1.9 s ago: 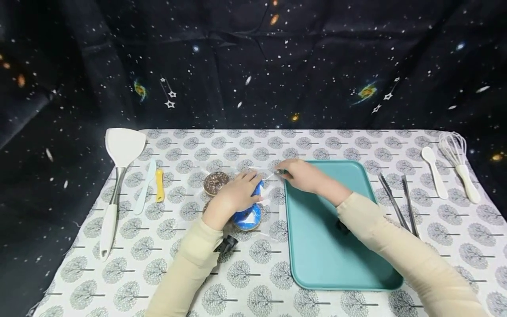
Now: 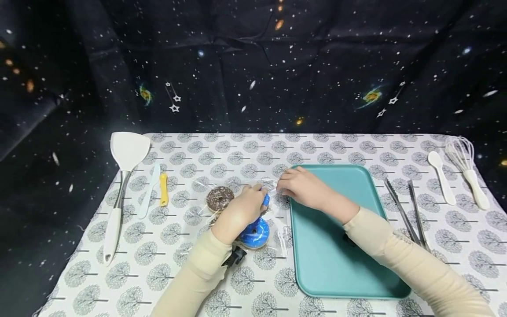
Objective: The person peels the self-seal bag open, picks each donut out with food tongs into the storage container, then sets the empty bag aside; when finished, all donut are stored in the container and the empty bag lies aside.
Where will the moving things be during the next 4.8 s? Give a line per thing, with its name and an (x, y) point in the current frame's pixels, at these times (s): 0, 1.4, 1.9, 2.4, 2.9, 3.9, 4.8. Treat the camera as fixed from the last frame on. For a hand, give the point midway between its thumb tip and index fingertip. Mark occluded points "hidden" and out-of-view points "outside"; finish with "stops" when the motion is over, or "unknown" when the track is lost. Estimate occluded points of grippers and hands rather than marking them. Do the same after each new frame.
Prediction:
clear plastic self-seal bag: (242, 216) (241, 215) (241, 215) (241, 215) (241, 214) (230, 210) (228, 210)
blue frosted donut: (263, 200) (262, 200) (262, 198) (261, 198) (259, 197) (245, 195) (241, 197)
blue frosted donut: (254, 233) (254, 232) (254, 232) (254, 231) (255, 230) (239, 225) (239, 226)
chocolate sprinkled donut: (220, 199) (219, 199) (219, 199) (219, 198) (219, 199) (206, 194) (205, 194)
left hand: (264, 198) (263, 198) (264, 197) (263, 197) (263, 196) (250, 192) (267, 206)
right hand: (276, 191) (276, 208) (283, 208) (274, 228) (286, 229) (287, 241) (308, 235)

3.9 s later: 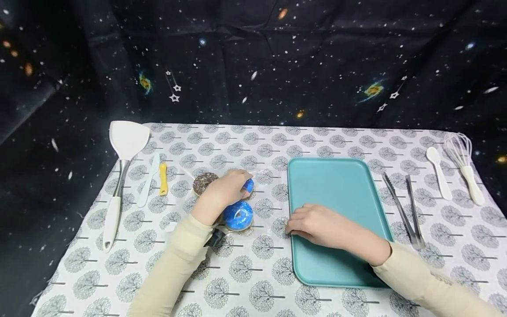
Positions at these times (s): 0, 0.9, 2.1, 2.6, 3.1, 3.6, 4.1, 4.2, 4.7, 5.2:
metal food tongs: (406, 210) (406, 210) (406, 210) (406, 208) (406, 203) (376, 190) (315, 195) (305, 195) (281, 186) (277, 188)
left hand: (249, 184) (266, 198) (257, 186) (254, 185) (255, 186) stops
right hand: (285, 232) (307, 226) (390, 203) (406, 206) (399, 204) (368, 191) (311, 196) (303, 195) (282, 187) (278, 189)

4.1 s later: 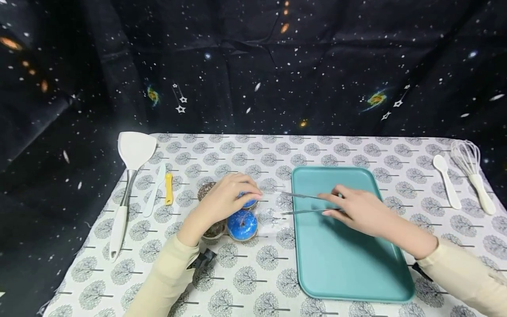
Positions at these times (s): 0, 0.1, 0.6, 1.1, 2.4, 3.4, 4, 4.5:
metal food tongs: (318, 203) (309, 204) (285, 195) (281, 196) (337, 199) (358, 194) (352, 196) (314, 210)
blue frosted donut: (246, 198) (246, 198) (246, 198) (245, 196) (293, 190) (315, 180) stops
right hand: (316, 204) (307, 204) (286, 195) (282, 197) (336, 202) (355, 194) (349, 197) (312, 211)

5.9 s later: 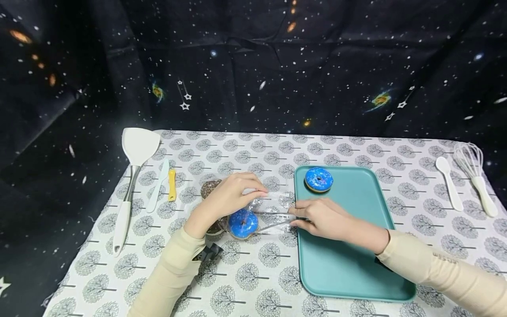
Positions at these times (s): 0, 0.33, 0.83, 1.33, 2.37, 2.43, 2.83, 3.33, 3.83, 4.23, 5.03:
metal food tongs: (287, 217) (295, 217) (331, 212) (383, 195) (405, 198) (406, 198) (406, 196) (354, 205) (301, 201) (272, 192) (249, 190)
blue frosted donut: (243, 224) (251, 219) (285, 208) (339, 178) (361, 180) stops
left hand: (264, 193) (264, 193) (264, 194) (264, 194) (263, 193) (263, 194) (263, 193) (263, 193) (257, 189) (256, 186) (251, 181)
right hand: (286, 218) (293, 216) (331, 211) (385, 197) (405, 201) (405, 201) (405, 199) (353, 206) (302, 202) (274, 193) (249, 192)

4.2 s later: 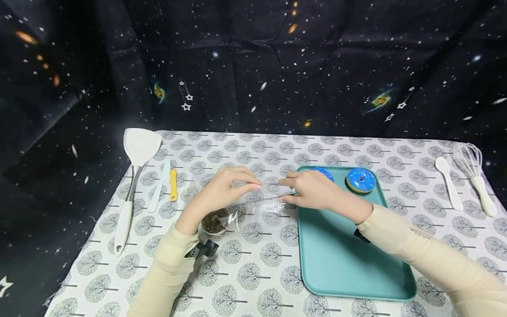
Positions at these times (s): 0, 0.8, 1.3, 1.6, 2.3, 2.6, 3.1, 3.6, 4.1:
metal food tongs: (273, 192) (250, 190) (249, 191) (256, 190) (256, 191) (250, 191) (247, 191) (244, 193) (250, 194)
right hand: (276, 192) (250, 192) (251, 197) (258, 192) (258, 194) (252, 194) (248, 192) (248, 200) (252, 196)

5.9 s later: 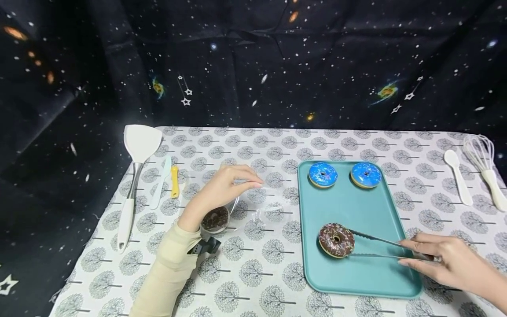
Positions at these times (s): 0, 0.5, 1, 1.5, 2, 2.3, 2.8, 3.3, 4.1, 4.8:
metal food tongs: (393, 250) (395, 255) (382, 213) (323, 198) (275, 199) (261, 203) (253, 203) (250, 206) (274, 205) (324, 206)
chocolate sprinkled donut: (336, 240) (335, 250) stops
chocolate sprinkled donut: (215, 218) (215, 218) (215, 218) (215, 218) (215, 218) (215, 218) (215, 218) (211, 217) (231, 213) (277, 202)
right hand: (392, 253) (396, 257) (381, 218) (322, 201) (277, 202) (261, 206) (255, 207) (249, 210) (276, 210) (324, 208)

